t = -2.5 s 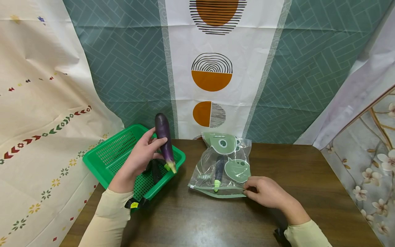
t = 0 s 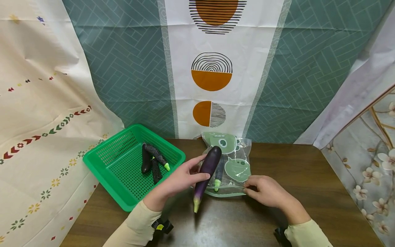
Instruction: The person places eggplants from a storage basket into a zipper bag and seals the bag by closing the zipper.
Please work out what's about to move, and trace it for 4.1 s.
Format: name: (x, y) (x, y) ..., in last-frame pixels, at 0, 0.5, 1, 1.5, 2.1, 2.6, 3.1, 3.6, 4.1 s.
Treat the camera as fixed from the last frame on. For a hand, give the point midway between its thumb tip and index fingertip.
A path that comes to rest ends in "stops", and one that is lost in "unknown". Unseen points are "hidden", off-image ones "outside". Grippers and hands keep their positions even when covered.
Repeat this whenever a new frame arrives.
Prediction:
large purple eggplant with pale green stem: (206, 176) (210, 185) (211, 192) (211, 195) (210, 196) (209, 196) (211, 195) (211, 193) (212, 189)
left hand: (207, 165) (214, 177) (217, 187) (217, 193) (216, 197) (214, 195) (209, 197) (208, 194) (206, 188)

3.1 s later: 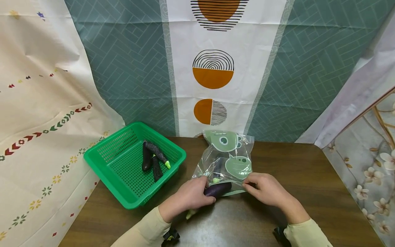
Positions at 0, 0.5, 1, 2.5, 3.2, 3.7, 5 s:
large purple eggplant with pale green stem: (211, 193) (211, 192) (212, 187) (217, 190) (217, 189) (219, 186) (221, 179)
left hand: (209, 195) (209, 193) (206, 187) (212, 206) (213, 207) (214, 208) (215, 204)

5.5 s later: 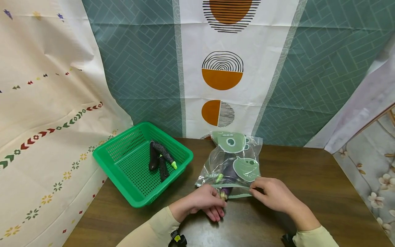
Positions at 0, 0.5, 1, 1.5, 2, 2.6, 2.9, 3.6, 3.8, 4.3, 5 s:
large purple eggplant with pale green stem: (229, 178) (229, 176) (228, 174) (229, 173) (229, 170) (230, 167) stops
left hand: (224, 210) (224, 205) (227, 203) (227, 201) (230, 198) (230, 194) (231, 197) (230, 194) (226, 187) (212, 169) (182, 139)

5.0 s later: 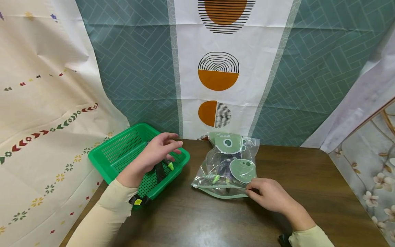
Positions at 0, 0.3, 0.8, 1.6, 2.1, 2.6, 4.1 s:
left hand: (178, 140) (168, 134) (156, 131) (150, 149) (151, 155) stops

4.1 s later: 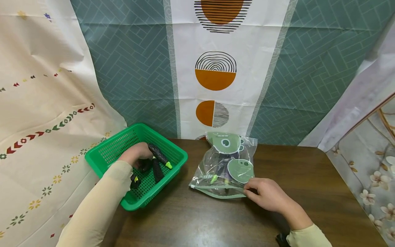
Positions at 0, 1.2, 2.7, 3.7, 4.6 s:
slim dark purple eggplant with gray stem: (146, 161) (147, 148) (157, 135) (170, 136) (190, 148)
left hand: (147, 157) (147, 147) (152, 127) (164, 127) (185, 138)

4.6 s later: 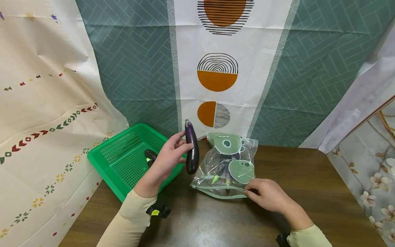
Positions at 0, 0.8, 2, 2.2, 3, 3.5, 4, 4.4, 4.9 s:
slim dark purple eggplant with gray stem: (192, 148) (204, 161) (216, 182) (217, 184) (223, 197) (222, 202) (221, 205) (220, 204) (219, 200)
left hand: (187, 138) (202, 151) (217, 174) (218, 178) (224, 193) (225, 199) (223, 202) (223, 202) (219, 202)

